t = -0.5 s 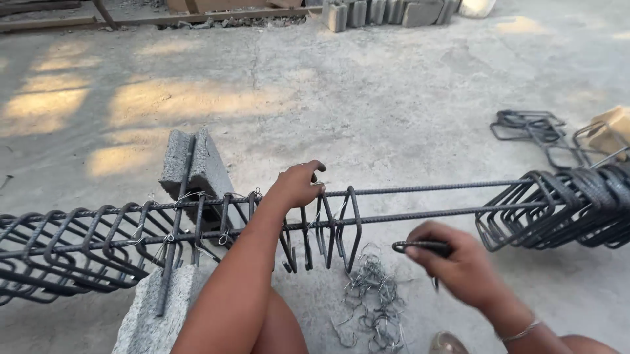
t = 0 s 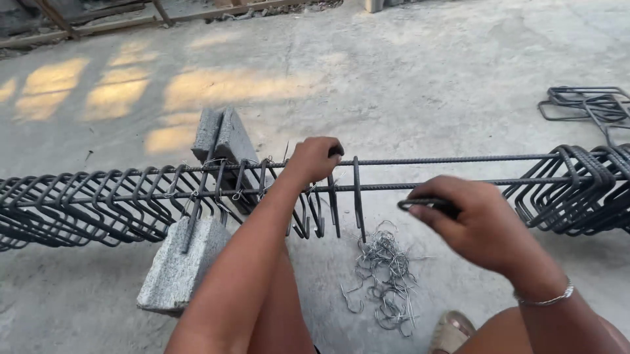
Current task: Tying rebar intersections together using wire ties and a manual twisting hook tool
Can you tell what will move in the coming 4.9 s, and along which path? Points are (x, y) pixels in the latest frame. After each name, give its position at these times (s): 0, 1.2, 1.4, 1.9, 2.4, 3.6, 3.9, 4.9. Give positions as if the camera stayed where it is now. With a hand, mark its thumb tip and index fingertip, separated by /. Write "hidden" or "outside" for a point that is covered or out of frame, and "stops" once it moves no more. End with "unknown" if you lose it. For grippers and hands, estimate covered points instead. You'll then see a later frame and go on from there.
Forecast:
steel twisting hook tool with looped end: (431, 205) (418, 230) (409, 230) (399, 227) (424, 256) (421, 178) (425, 172) (422, 177)
left hand: (335, 159)/(339, 154) (333, 176)/(323, 181) (334, 178)/(325, 183) (330, 178)/(321, 186) (304, 147)/(307, 142) (343, 145)/(347, 136) (316, 211)/(344, 175) (338, 208)/(344, 179)
right hand: (416, 215)/(410, 203) (404, 235)/(406, 225) (399, 236)/(396, 226) (391, 234)/(388, 222) (426, 261)/(415, 250) (455, 202)/(444, 189) (459, 190)/(452, 178) (457, 195)/(448, 181)

